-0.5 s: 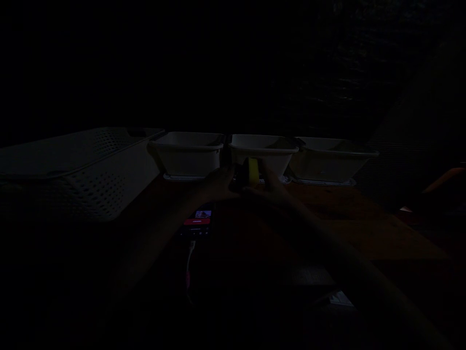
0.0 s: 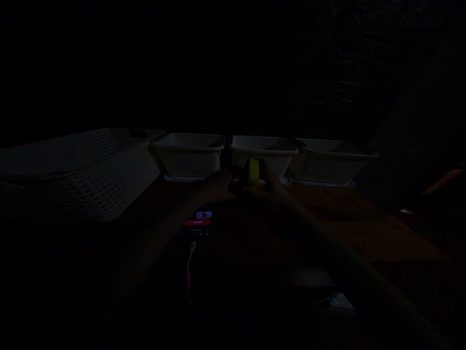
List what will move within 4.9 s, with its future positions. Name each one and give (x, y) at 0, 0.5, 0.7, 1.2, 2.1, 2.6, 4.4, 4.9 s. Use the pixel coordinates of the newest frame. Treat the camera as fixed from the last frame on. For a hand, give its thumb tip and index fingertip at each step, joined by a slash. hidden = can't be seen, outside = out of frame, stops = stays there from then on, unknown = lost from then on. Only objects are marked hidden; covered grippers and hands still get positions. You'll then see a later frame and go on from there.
small yellow and black object: (253, 172) (247, 177) (247, 177) (248, 176) (244, 178) (246, 180) (242, 184) (243, 186)
left hand: (242, 195)/(245, 174) (250, 194)/(252, 164) (249, 193)/(251, 165) (249, 192)/(251, 163) (244, 182)/(250, 167) (236, 187)/(254, 170) (234, 190)/(240, 182) (234, 191)/(240, 184)
right hand: (245, 192)/(252, 157) (245, 194)/(248, 166) stops

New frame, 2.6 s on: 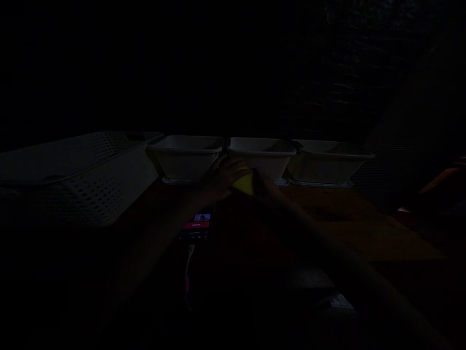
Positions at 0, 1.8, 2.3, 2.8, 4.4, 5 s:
left hand: (234, 189)/(252, 172) (233, 192)/(239, 183) (232, 193)/(238, 185) (232, 190)/(243, 181) (229, 190)/(236, 185) (227, 190)/(237, 185)

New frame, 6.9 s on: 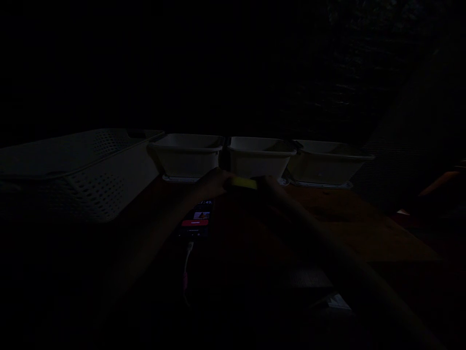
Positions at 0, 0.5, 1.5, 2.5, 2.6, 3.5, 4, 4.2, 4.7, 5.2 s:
left hand: (231, 189)/(237, 187) (231, 189)/(236, 186) (237, 184)/(242, 170) (235, 188)/(245, 176) (240, 191)/(246, 176) (238, 188)/(243, 174) (237, 188)/(244, 174) (238, 188)/(245, 175) (238, 189)/(246, 175) (241, 191)/(246, 177)
right hand: (250, 190)/(250, 183) (249, 192)/(244, 179) (246, 187)/(248, 173) (253, 187)/(248, 180) stops

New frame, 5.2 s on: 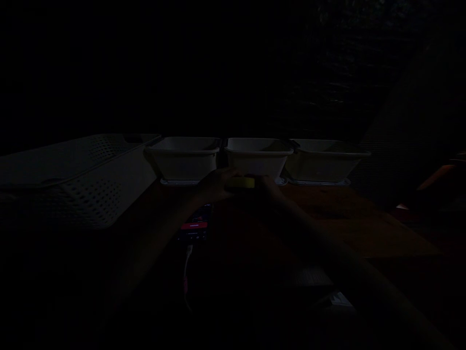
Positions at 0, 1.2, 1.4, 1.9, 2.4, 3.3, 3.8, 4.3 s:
small yellow and black object: (242, 182) (235, 185) (236, 186) (239, 186) (240, 184) (238, 188) (237, 195) (233, 199)
left hand: (239, 192)/(244, 178) (239, 199)/(241, 175) (240, 200)/(242, 176) (238, 199)/(245, 175) (243, 196)/(245, 166) (245, 181)/(244, 177) (246, 181)/(242, 182) (242, 185)/(237, 184)
right hand: (248, 191)/(244, 180) (242, 191)/(242, 176) (241, 197)/(242, 176) (241, 198)/(244, 178) (245, 168)/(249, 173) (248, 165)/(252, 177) (244, 167)/(248, 182) (241, 170)/(242, 181)

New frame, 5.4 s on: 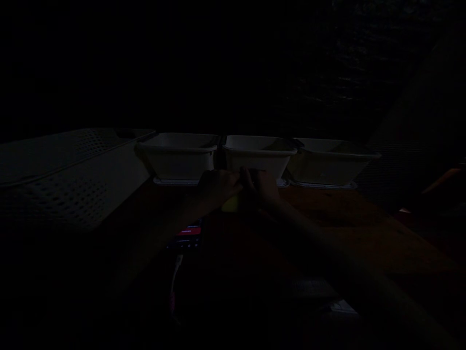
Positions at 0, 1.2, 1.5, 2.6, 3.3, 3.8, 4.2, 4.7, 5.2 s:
small yellow and black object: (232, 201) (238, 190) (242, 184) (239, 193) (243, 188) stops
left hand: (243, 182)/(236, 182) (245, 180)/(242, 170) (247, 179)/(238, 168) (246, 179)/(242, 172) (252, 184)/(240, 171) (249, 176)/(245, 170) (242, 175)/(245, 166) (242, 179)/(240, 169) (245, 180)/(239, 171)
right hand: (239, 170)/(243, 185) (246, 166)/(248, 174) (248, 165)/(250, 171) (250, 163)/(250, 171) (255, 159)/(257, 176) (254, 160)/(254, 172) (245, 167)/(246, 172) (242, 170)/(244, 174) (246, 165)/(248, 171)

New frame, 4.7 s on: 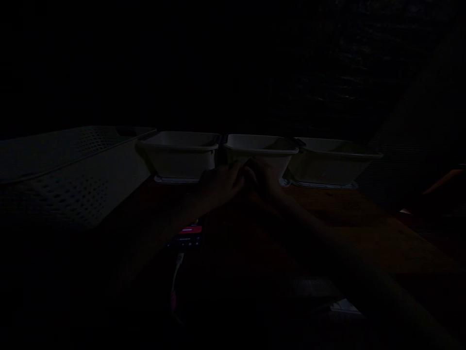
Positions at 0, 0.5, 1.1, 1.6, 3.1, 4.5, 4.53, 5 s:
left hand: (243, 178)/(241, 168) (245, 179)/(240, 170) (242, 180)/(240, 173) (245, 182)/(241, 174) (240, 181)/(237, 176) (238, 185)/(238, 180) stops

